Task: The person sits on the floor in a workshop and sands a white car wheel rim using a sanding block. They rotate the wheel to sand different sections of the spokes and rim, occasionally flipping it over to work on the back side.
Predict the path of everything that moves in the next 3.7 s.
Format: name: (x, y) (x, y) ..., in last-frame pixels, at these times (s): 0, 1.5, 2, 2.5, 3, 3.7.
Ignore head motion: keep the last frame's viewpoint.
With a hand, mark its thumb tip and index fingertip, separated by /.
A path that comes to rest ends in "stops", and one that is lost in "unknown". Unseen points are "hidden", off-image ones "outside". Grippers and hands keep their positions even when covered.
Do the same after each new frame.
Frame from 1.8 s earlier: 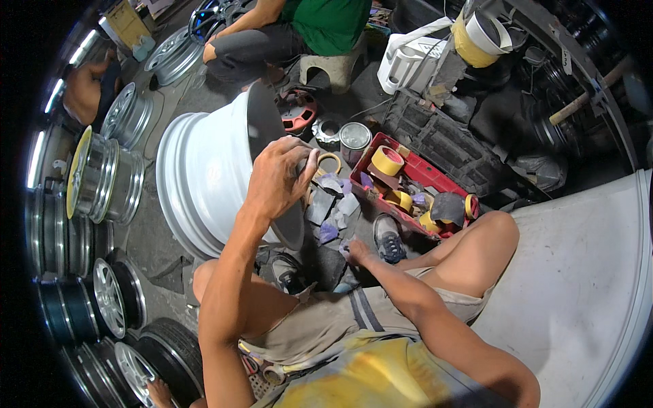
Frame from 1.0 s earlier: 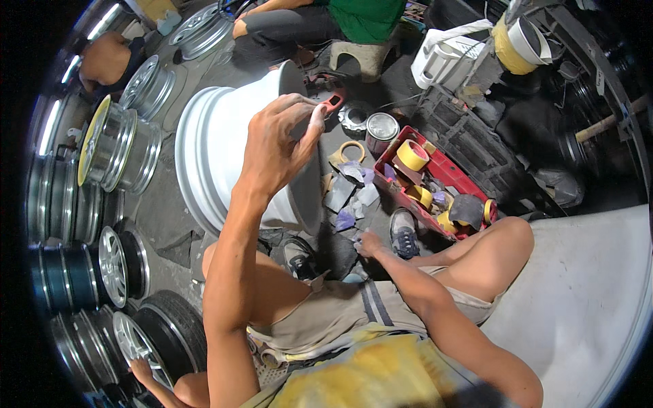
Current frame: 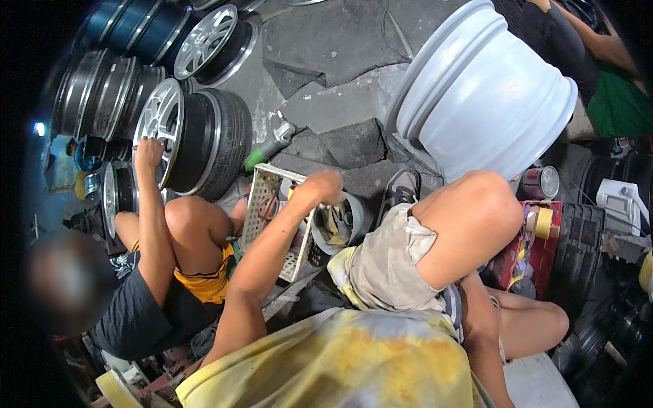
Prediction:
small yellow-brown sandpaper piece: hidden (600, 215) (593, 196) (578, 190) (569, 205) (568, 205)
left hand: (341, 197)/(333, 193) (594, 213)/(613, 211) (587, 187)/(588, 181) (581, 174)/(579, 177) (577, 192)/(569, 194) (579, 193)/(575, 191)
right hand: (447, 233)/(454, 233) (613, 215)/(594, 194) (592, 200)/(595, 198) (587, 200)/(590, 188) (582, 213)/(587, 201) (582, 207)/(583, 196)

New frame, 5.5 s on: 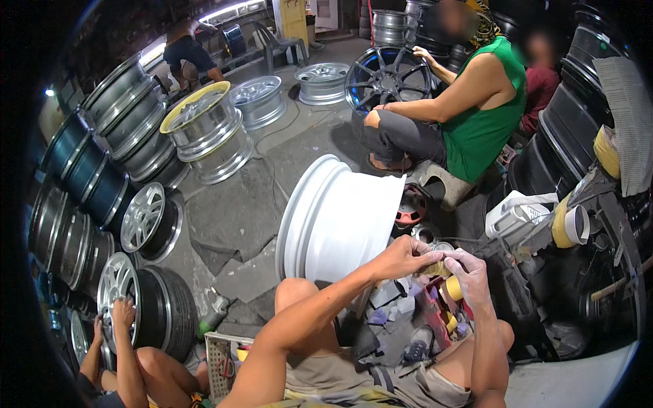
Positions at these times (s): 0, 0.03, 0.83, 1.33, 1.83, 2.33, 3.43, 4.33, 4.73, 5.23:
small yellow-brown sandpaper piece: (435, 268) (435, 267) (434, 271) (435, 271) (432, 269) (436, 265) (436, 258) (433, 268) (451, 276) (475, 268)
left hand: (440, 255)/(433, 269) (441, 253)/(433, 269) (441, 256)/(435, 267) (439, 255)/(435, 268) (439, 254)/(433, 266) (438, 256)/(432, 267) (433, 259)/(427, 268) (429, 266)/(426, 276) (446, 266)/(441, 269) (409, 204)/(403, 180)
right hand: (449, 261)/(442, 256) (449, 261)/(442, 256) (449, 262)/(445, 261) (448, 263)/(446, 261) (446, 262)/(441, 257) (447, 260)/(439, 255) (447, 263)/(442, 253) (441, 277)/(446, 264) (459, 285)/(463, 276) (484, 277)/(487, 270)

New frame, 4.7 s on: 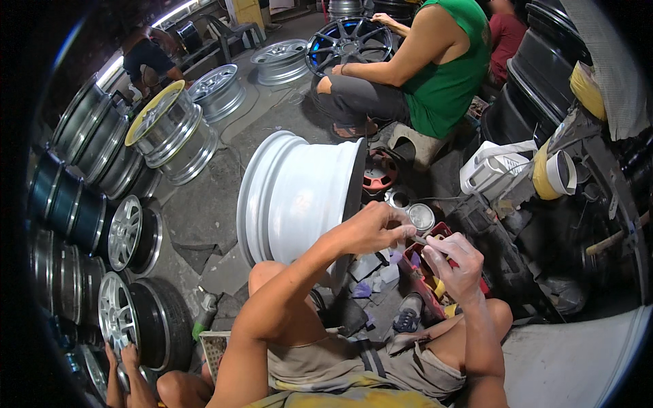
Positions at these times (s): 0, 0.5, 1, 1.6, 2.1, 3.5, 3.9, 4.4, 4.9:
white car wheel rim: (300, 202) (299, 207) (291, 210) (272, 209) (265, 211) (261, 209) stops
small yellow-brown sandpaper piece: (420, 241) (447, 230) (414, 225) (305, 228) (292, 212) (297, 203) (292, 197) (282, 192) (284, 190)
left hand: (413, 230)/(409, 234) (368, 168)/(358, 144) (336, 170)/(330, 149) (243, 160)/(241, 153) (237, 170)/(234, 162) (239, 163)/(238, 155) (243, 165)/(242, 157) (247, 166)/(248, 155) (251, 165)/(252, 153)
right hand: (432, 250)/(434, 240) (460, 239)/(462, 230) (428, 237)/(428, 229) (313, 230)/(315, 229) (299, 216)/(301, 216) (304, 205)/(305, 209) (291, 196)/(292, 195) (280, 195)/(281, 191) (279, 192)/(283, 190)

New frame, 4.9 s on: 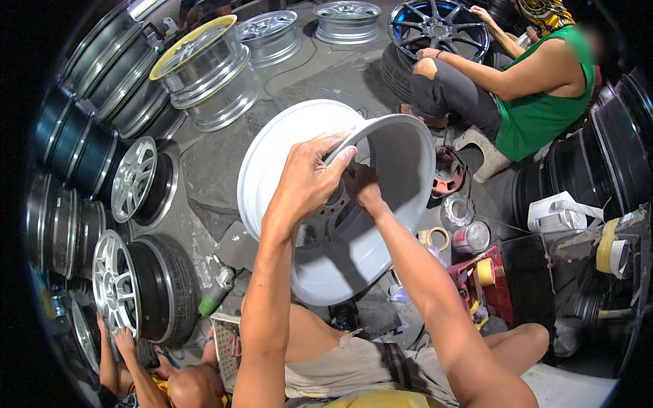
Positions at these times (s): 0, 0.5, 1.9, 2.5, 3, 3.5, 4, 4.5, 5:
small yellow-brown sandpaper piece: (348, 172) (355, 176) (335, 217) (334, 211) (335, 214) (331, 214) (328, 214) (345, 189) (333, 186)
right hand: (341, 174)/(346, 172) (346, 179)/(351, 174) (340, 226)/(341, 221) (344, 220)/(342, 218) (344, 219)/(343, 219) (323, 212)/(319, 203) (326, 220)/(326, 214) (345, 191)/(343, 184) (329, 192)/(328, 187)

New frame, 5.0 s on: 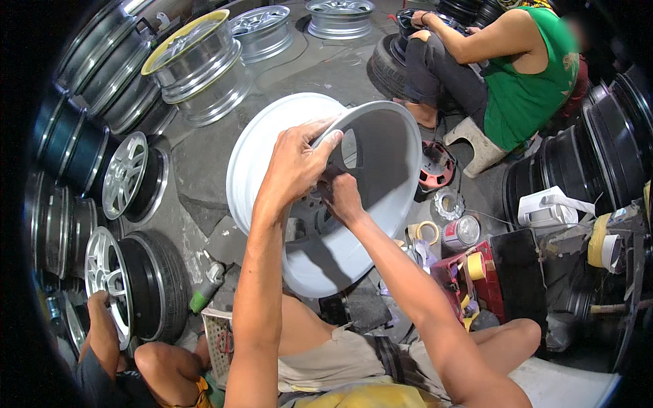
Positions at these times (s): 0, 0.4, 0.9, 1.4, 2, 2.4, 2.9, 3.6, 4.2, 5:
white car wheel rim: (325, 193) (328, 193) (332, 192) (324, 191) (321, 182) (339, 198) (372, 220) (397, 225) (365, 201) (390, 250)
small yellow-brown sandpaper piece: (324, 178) (334, 176) (345, 174) (350, 170) (394, 214) (422, 275) (454, 253) (480, 246) (474, 236) (464, 247)
left hand: (341, 136)/(340, 123) (345, 135)/(342, 120) (346, 135)/(347, 120) (336, 132)/(336, 117) (295, 105)/(295, 97) (346, 130)/(340, 117) (406, 175)/(407, 155) (437, 192)/(428, 189) (413, 131)/(386, 124) (425, 182)/(389, 181)
right hand: (320, 184)/(319, 180) (321, 181)/(317, 173) (340, 181)/(340, 174) (348, 172)/(347, 166) (407, 219)/(407, 218) (422, 283)/(422, 274) (453, 260)/(452, 252) (479, 254)/(480, 245) (478, 242)/(477, 233) (459, 265)/(465, 237)

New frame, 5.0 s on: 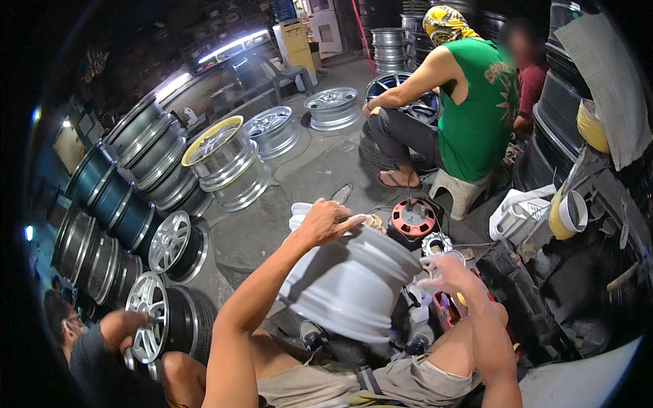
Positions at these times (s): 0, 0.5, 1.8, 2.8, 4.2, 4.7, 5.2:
white car wheel rim: (349, 273) (285, 278) (311, 252) (306, 243) (306, 236) (316, 232) (310, 239)
small yellow-brown sandpaper piece: (422, 268) (346, 281) (400, 279) (413, 280) (404, 286) (411, 286) (411, 288)
left hand: (361, 221)/(342, 226) (288, 240)/(260, 217) (315, 198)/(301, 204) (298, 176)/(288, 190) (269, 178)/(257, 190) (280, 173)/(265, 187) (264, 190)/(270, 195)
right hand: (421, 284)/(423, 260) (336, 288)/(339, 282) (396, 280)/(394, 277) (409, 284)/(411, 280) (402, 288)/(401, 282) (408, 289)/(409, 283) (410, 292)/(410, 285)

